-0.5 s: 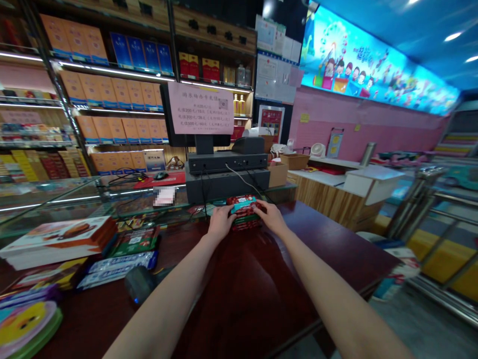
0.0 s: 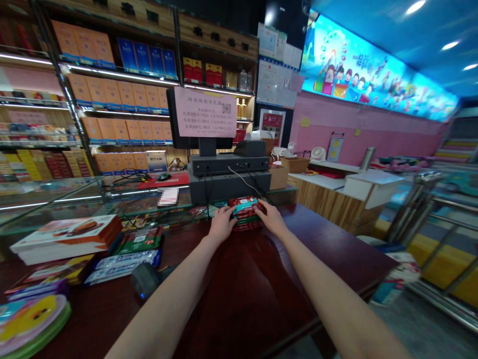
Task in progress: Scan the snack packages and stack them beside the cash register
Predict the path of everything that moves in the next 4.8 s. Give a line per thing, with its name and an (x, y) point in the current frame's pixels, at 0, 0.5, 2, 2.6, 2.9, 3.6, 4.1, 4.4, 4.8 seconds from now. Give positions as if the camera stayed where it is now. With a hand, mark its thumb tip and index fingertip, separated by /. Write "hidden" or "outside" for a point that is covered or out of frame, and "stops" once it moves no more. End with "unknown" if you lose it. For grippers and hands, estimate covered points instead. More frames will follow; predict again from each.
red and green snack packet: (140, 240) (140, 240) (140, 240) (140, 240) (138, 242) (146, 242) (146, 239) (145, 238) (147, 231)
left hand: (234, 219)/(235, 207) (223, 219)/(225, 208) (138, 243)/(141, 234) (135, 250)/(131, 239) (137, 253)/(132, 239) (134, 254)/(135, 239) (132, 254)/(137, 236) (133, 253)/(137, 235) (131, 245)/(133, 228)
right hand: (256, 210)/(256, 199) (254, 211)/(249, 201) (175, 236)/(168, 227) (154, 248)/(151, 237) (151, 249)/(150, 241) (164, 247)/(160, 241) (164, 246)/(156, 233) (165, 248)/(156, 233) (172, 244)/(161, 226)

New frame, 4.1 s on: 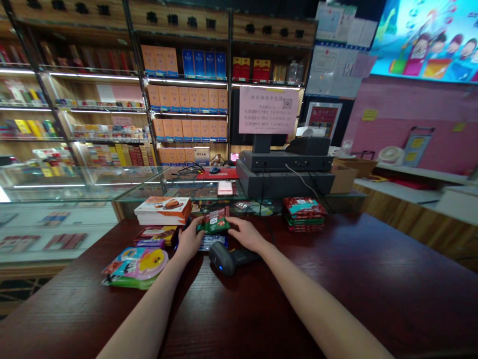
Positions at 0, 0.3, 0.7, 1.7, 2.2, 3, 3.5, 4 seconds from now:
red and green snack packet: (214, 221) (214, 221) (218, 214) (234, 212) (235, 212) (234, 221) (231, 223) (237, 220)
left hand: (202, 232)/(205, 217) (203, 231)/(204, 216) (205, 224)/(203, 210) (216, 228)/(219, 211) (217, 229)/(219, 210) (215, 228)/(219, 218) (218, 222)/(211, 224) (223, 231)/(216, 205)
right hand: (229, 230)/(222, 218) (231, 232)/(222, 217) (237, 230)/(228, 212) (254, 228)/(247, 213) (256, 228)/(249, 213) (255, 229)/(249, 224) (248, 225)/(252, 229) (253, 216)/(254, 219)

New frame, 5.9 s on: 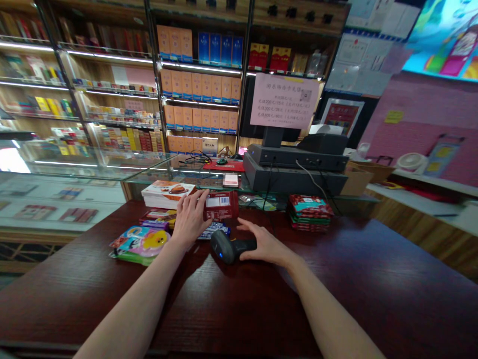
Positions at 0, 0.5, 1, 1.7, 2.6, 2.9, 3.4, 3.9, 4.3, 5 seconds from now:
red and green snack packet: (218, 206) (214, 205) (213, 205) (212, 204) (217, 204) (223, 203) (236, 211) (237, 210) (240, 207) (241, 204)
black handheld barcode scanner: (231, 247) (231, 247) (241, 225) (241, 227) (231, 242) (235, 243) stops
left hand: (208, 217)/(208, 191) (206, 216)/(205, 190) (205, 215)/(203, 189) (204, 215)/(203, 189) (208, 214)/(206, 189) (211, 214)/(212, 188) (221, 218)/(228, 195) (220, 219)/(225, 193) (224, 217)/(229, 192) (228, 222)/(230, 197)
right hand: (241, 260)/(237, 218) (238, 258)/(230, 238) (246, 239)/(243, 220) (246, 242)/(242, 223) (236, 258)/(231, 235) (248, 222)/(245, 211) (251, 217)/(251, 220) (250, 217)/(251, 221) (253, 213)/(253, 216) (254, 212)/(254, 202)

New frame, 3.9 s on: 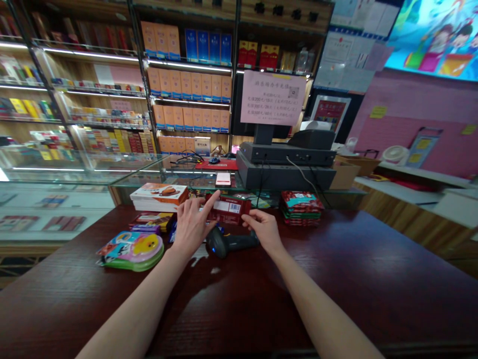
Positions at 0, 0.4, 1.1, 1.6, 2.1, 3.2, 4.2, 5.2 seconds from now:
red and green snack packet: (229, 209) (231, 206) (232, 203) (231, 203) (240, 201) (296, 201) (306, 197) (303, 197)
left hand: (212, 219)/(216, 192) (216, 217)/(219, 191) (219, 221)/(220, 196) (212, 215)/(218, 193) (219, 216)/(229, 198) (282, 214)/(295, 194) (293, 206)/(301, 188) (283, 207)/(289, 188)
right hand: (242, 215)/(243, 219) (245, 211)/(245, 214) (245, 210)/(246, 200) (239, 221)/(247, 196) (253, 216)/(255, 193) (306, 215)/(310, 197) (317, 203)/(317, 194) (318, 205)/(318, 194)

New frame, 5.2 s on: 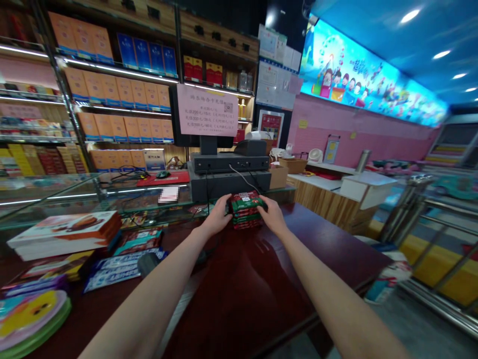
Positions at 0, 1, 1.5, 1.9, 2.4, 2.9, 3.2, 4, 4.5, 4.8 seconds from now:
red and teal snack packet: (140, 241) (140, 241) (140, 241) (140, 241) (140, 241) (142, 238) (144, 239) (154, 233) (165, 226) (168, 222)
left hand: (229, 215)/(232, 195) (173, 222)/(182, 211) (146, 232)/(153, 221) (136, 241)/(141, 230) (136, 246)/(134, 238) (133, 245)/(135, 240) (129, 245)/(139, 237) (140, 242)/(146, 229) (155, 239)/(157, 224) (157, 239)/(161, 221)
right hand: (258, 207)/(258, 196) (221, 216)/(216, 206) (193, 224)/(187, 216) (172, 237)/(167, 230) (156, 245)/(152, 240) (153, 248)/(148, 245) (159, 246)/(154, 243) (173, 235)/(168, 230) (187, 234)/(180, 223) (191, 235)/(186, 222)

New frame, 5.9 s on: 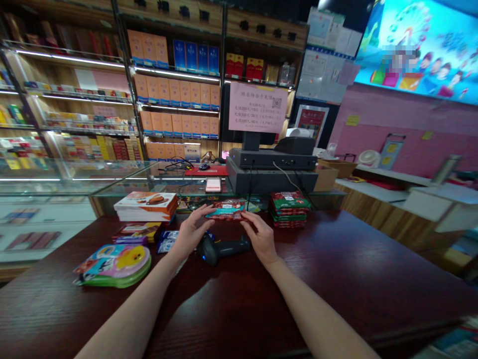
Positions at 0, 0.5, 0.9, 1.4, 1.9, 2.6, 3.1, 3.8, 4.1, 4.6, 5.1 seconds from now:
red and teal snack packet: (226, 210) (223, 217) (225, 217) (228, 217) (224, 218) (199, 210) (195, 211) stops
black handheld barcode scanner: (218, 248) (218, 248) (218, 248) (218, 248) (218, 248) (218, 248) (216, 248) (225, 229) (228, 225) (225, 227) (225, 228)
left hand: (213, 222)/(215, 210) (209, 215)/(208, 213) (210, 214)/(206, 207) (219, 231)/(218, 199) (216, 230)/(216, 201) (194, 220)/(192, 195) (191, 222)/(188, 198) stops
right hand: (243, 222)/(239, 214) (238, 222)/(236, 218) (239, 220)/(241, 218) (243, 214)/(248, 212) (241, 216)/(243, 209) (232, 236)/(229, 217) (224, 261)/(217, 232) (228, 244)/(227, 224) (230, 240)/(228, 221) (229, 242)/(227, 221) (229, 242)/(226, 225)

